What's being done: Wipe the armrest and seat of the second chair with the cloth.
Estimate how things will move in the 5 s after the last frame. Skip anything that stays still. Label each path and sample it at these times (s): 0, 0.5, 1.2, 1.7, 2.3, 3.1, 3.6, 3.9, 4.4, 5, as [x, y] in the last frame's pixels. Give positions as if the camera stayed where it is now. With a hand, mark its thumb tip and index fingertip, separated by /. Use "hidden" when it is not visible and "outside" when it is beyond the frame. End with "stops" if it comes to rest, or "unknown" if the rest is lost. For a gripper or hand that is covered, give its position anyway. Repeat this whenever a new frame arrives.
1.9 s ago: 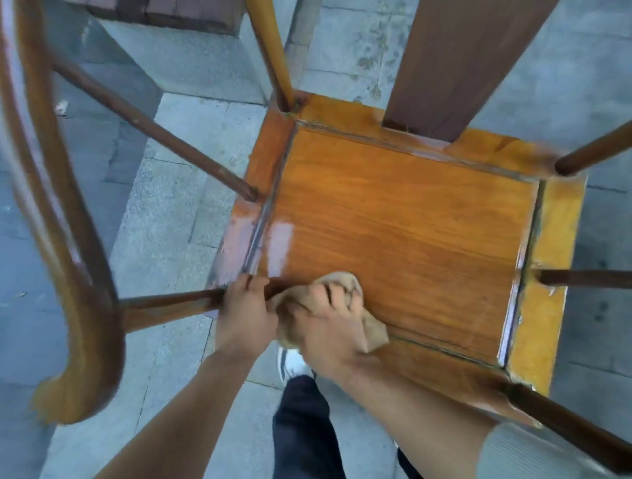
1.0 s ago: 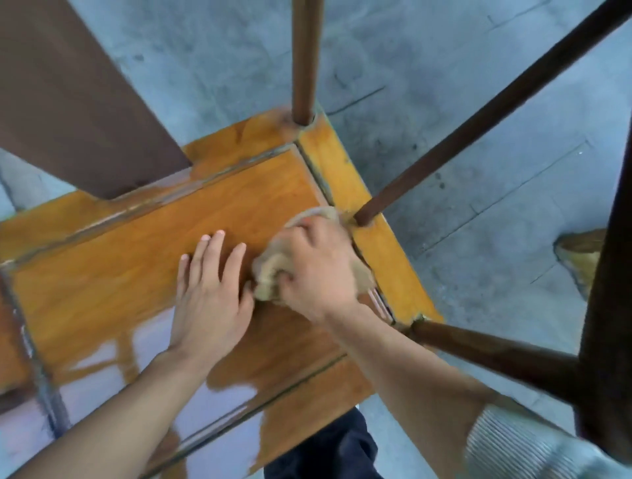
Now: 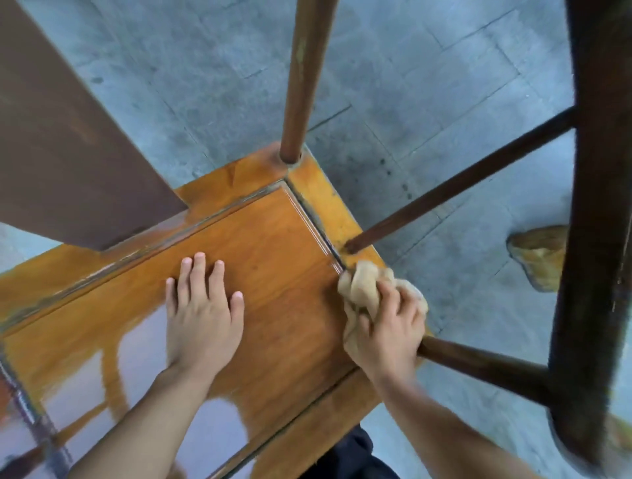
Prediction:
beige cloth: [375, 299] [285, 394] [146, 345] [338, 364] outside [352, 337] [208, 436] outside outside [349, 401]
left hand: [232, 291]/[214, 266] [184, 420]/[164, 394] outside outside outside outside/[214, 475] outside outside outside outside
right hand: [359, 315]/[377, 282] [291, 427]/[271, 393] [143, 361]/[127, 337] [341, 387]/[326, 350] outside [343, 346]/[351, 309] [203, 457]/[174, 426] outside outside [361, 437]/[341, 405]

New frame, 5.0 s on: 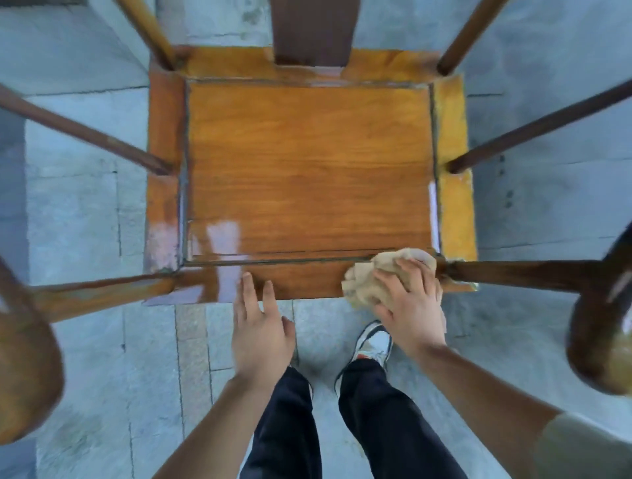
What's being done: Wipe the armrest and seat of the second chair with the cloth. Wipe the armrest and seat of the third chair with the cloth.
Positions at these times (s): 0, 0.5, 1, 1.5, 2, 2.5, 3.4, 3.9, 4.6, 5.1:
beige cloth: [387, 278] [477, 335] outside hidden hidden hidden outside outside hidden hidden
left hand: [280, 321]/[267, 288] [443, 335]/[448, 300] outside unknown
right hand: [380, 309]/[379, 277] [481, 351]/[481, 320] outside unknown

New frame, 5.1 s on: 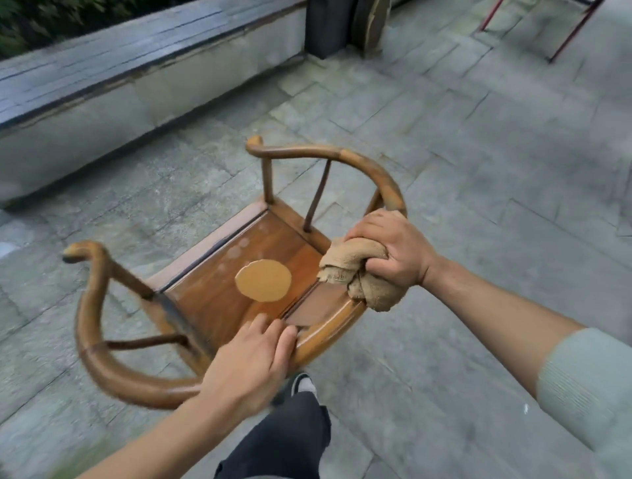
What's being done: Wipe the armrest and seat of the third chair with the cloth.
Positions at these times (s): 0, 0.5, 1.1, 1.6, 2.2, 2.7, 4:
beige cloth: [361, 272] [364, 168] [300, 154] [255, 147] [243, 182] [238, 233] [227, 298]
left hand: [294, 327]/[293, 343] [412, 220]/[400, 216] [353, 153]/[337, 161] [300, 152]/[293, 160] [263, 169]/[278, 174] [256, 222]/[245, 236] [285, 270]/[285, 278]
right hand: [363, 261]/[347, 243] [357, 163]/[345, 149] [296, 152]/[282, 140] [245, 139]/[243, 137] [237, 185]/[229, 186] [235, 235]/[227, 246] [227, 297]/[217, 310]

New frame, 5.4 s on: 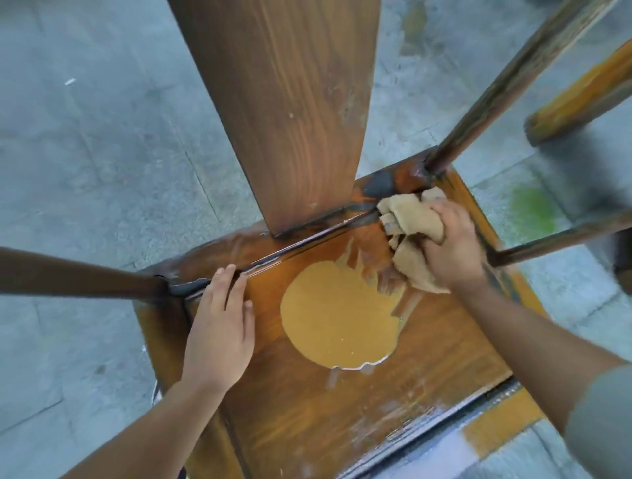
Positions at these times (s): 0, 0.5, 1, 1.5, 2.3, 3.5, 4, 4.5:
beige cloth: [417, 237] [368, 261] [304, 311] [261, 332] [278, 306] [347, 307] [369, 406] [334, 380]
left hand: [247, 301]/[240, 275] [256, 334]/[242, 313] [270, 394]/[253, 364] [294, 475]/[270, 444] outside outside outside outside
right hand: [429, 241]/[427, 208] [367, 261]/[353, 227] [303, 312]/[262, 303] [258, 334]/[221, 336] [284, 299]/[246, 300] [346, 306]/[315, 291] [350, 432]/[373, 380] [338, 390]/[307, 375]

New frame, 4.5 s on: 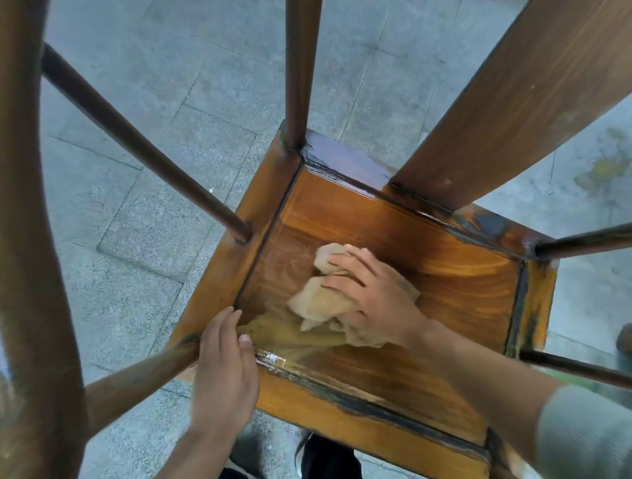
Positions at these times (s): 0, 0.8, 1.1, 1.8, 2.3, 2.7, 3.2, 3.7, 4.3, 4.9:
beige cloth: [341, 298] [300, 256] [253, 322] [269, 373] [267, 342] [398, 304] [400, 250] [422, 259] [462, 325] [456, 338]
left hand: [246, 336]/[241, 310] [227, 375]/[214, 338] [215, 409]/[202, 371] [200, 429]/[201, 386] [216, 396]/[222, 361] [288, 351]/[286, 317] [303, 264]/[307, 257] [316, 261]/[319, 252] [306, 309]/[312, 289] [319, 312]/[323, 294]
right hand: [337, 306]/[327, 278] [290, 261]/[289, 232] [233, 329]/[221, 295] [261, 400]/[252, 364] [254, 360]/[252, 326] [386, 287]/[402, 269] [382, 247]/[391, 225] [405, 247]/[418, 230] [440, 311]/[454, 297] [465, 317]/[461, 315]

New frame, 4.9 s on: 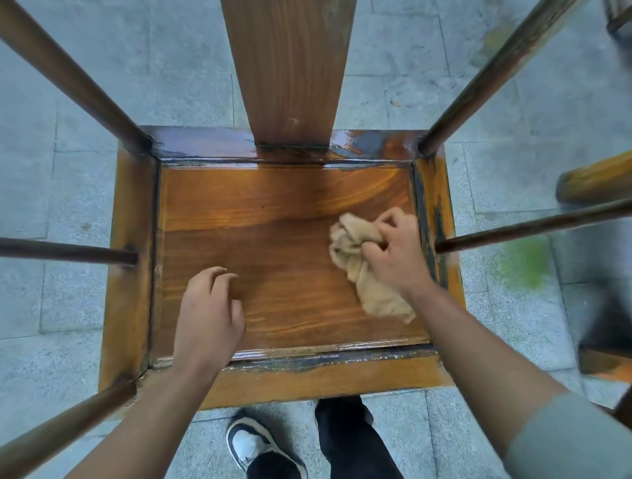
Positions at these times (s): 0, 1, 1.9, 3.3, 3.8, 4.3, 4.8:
beige cloth: [367, 265] [262, 304] [173, 337] [400, 243] [389, 309] [338, 358] [229, 366]
left hand: [229, 301]/[231, 281] [155, 341]/[152, 315] [177, 454]/[184, 427] [280, 264]/[267, 235] [262, 317]/[254, 285] [211, 402]/[209, 364] [161, 416]/[159, 371]
right hand: [368, 243]/[365, 242] [250, 334]/[233, 317] [143, 373]/[126, 344] [378, 225]/[392, 208] [358, 306]/[370, 282] [317, 386]/[305, 349] [193, 386]/[183, 361]

